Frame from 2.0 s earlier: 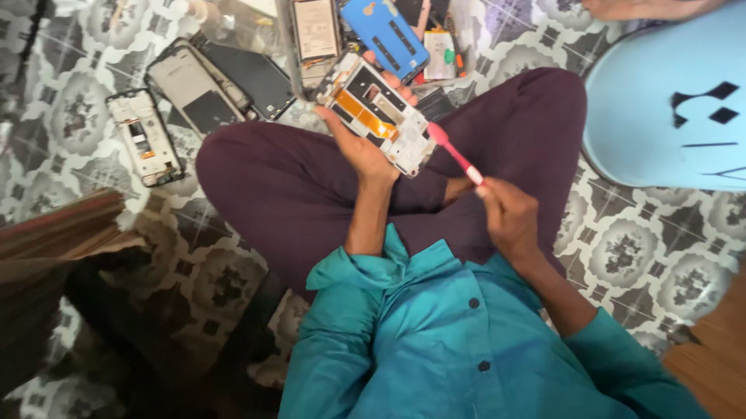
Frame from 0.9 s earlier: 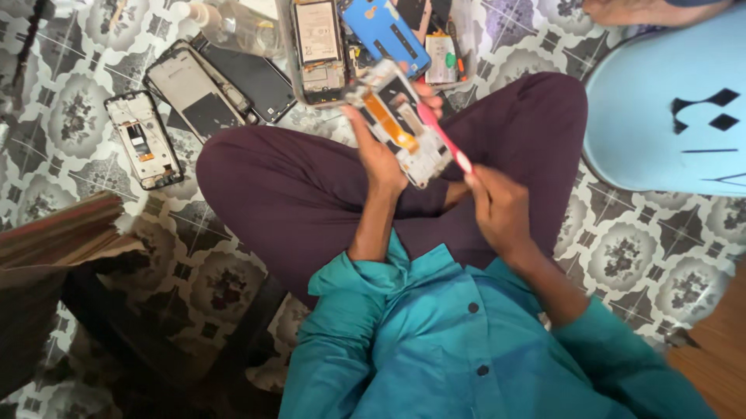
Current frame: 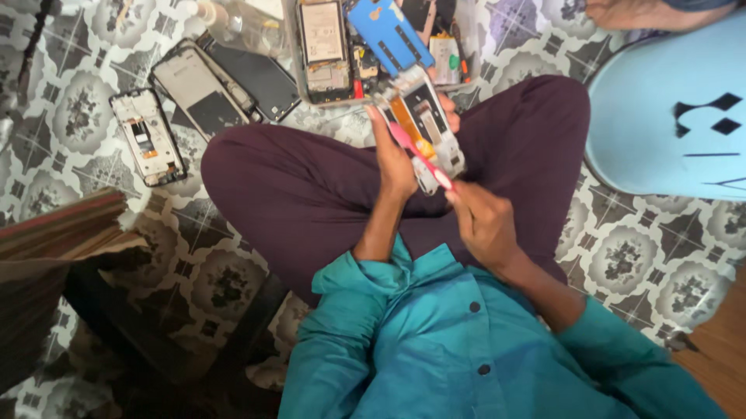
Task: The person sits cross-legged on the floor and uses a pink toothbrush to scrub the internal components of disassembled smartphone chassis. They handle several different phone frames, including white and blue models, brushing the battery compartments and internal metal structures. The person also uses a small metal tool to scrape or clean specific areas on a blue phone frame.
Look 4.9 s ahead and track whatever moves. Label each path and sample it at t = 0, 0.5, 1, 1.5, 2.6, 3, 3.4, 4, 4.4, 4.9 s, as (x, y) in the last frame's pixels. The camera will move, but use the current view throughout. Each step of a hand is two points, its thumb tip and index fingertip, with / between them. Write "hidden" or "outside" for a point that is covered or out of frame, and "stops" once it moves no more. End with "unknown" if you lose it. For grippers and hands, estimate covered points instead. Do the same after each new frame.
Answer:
white phone frame with orange ribbon cable: (418, 128) (393, 117) (387, 116) (381, 120) (400, 124) (394, 127) (402, 126) (405, 125) (418, 128) (411, 127)
pink toothbrush: (429, 165) (435, 193) (468, 168) (465, 164) (448, 144) (436, 134) (424, 133) (407, 139) (446, 109) (447, 94)
left hand: (363, 111)/(427, 78) (334, 107)/(389, 68) (326, 107)/(386, 65) (321, 115)/(376, 72) (341, 110)/(399, 69) (333, 114)/(389, 72) (346, 114)/(404, 72) (350, 115)/(409, 77) (366, 110)/(419, 88) (358, 109)/(420, 89)
right hand: (452, 191)/(451, 186) (456, 217)/(456, 211) (486, 203)/(480, 200) (483, 200)/(479, 196) (467, 176)/(462, 174) (462, 163)/(461, 157) (450, 163)/(447, 162) (444, 162)/(441, 158) (459, 153)/(454, 151) (466, 133)/(466, 132)

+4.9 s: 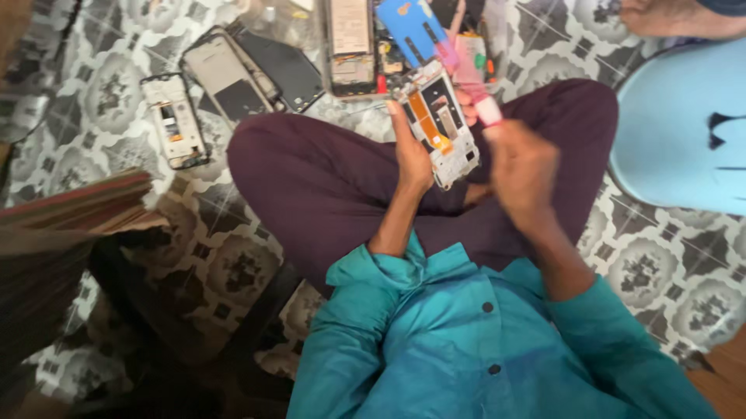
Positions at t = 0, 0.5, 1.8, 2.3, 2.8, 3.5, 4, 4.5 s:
white phone frame with orange ribbon cable: (436, 125) (368, 105) (266, 63) stops
pink toothbrush: (477, 92) (531, 80) (537, 80) (545, 79) (533, 77) (483, 115) (452, 77) (295, 37)
blue phone back cover: (415, 30) (415, 30) (415, 30) (415, 30) (412, 15) (409, 104) (410, 106) (300, 75)
left hand: (386, 103)/(448, 87) (363, 85)/(357, 67) (128, 54)/(136, 51) (406, 41)/(395, 45) (400, 0)/(391, 13) (357, 81)/(419, 67) (355, 71)/(433, 60) (217, 72)/(292, 20)
right hand: (493, 132)/(494, 131) (538, 111)/(536, 113) (539, 109)/(534, 114) (547, 109)/(546, 112) (544, 108)/(543, 107) (500, 147)/(495, 142) (451, 98)/(447, 89) (419, 121)/(412, 109)

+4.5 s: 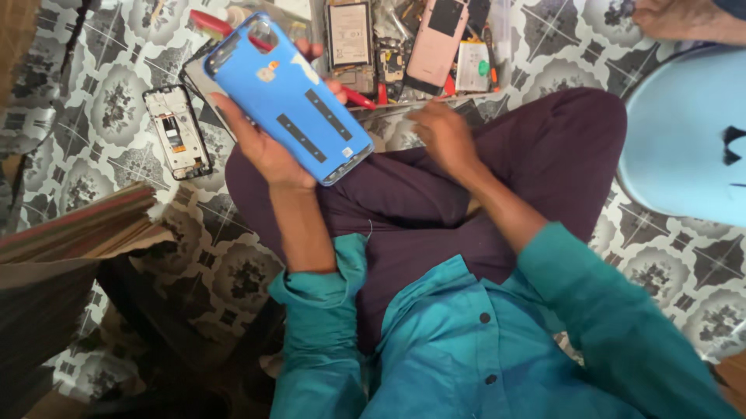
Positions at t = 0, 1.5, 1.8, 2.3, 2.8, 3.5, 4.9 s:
pink toothbrush: (283, 61) (410, 85) (408, 83) (437, 83) (429, 83) (424, 85) (440, 88)
blue phone back cover: (289, 100) (434, 145) (432, 143) (448, 151) (447, 151) (443, 149) (455, 154)
thin metal scraping tool: hidden (482, 153) (500, 192) (494, 138) (478, 149) (478, 164) (465, 140)
left hand: (205, 100)/(280, 43) (382, 122)/(444, 97) (381, 120)/(444, 97) (406, 121)/(454, 113) (411, 119)/(448, 126) (397, 120)/(454, 102) (409, 131)/(459, 119)
right hand: (419, 130)/(412, 118) (483, 144)/(493, 142) (456, 188)/(458, 178) (447, 132)/(446, 128) (433, 135)/(433, 130) (437, 158)/(433, 149) (436, 128)/(436, 127)

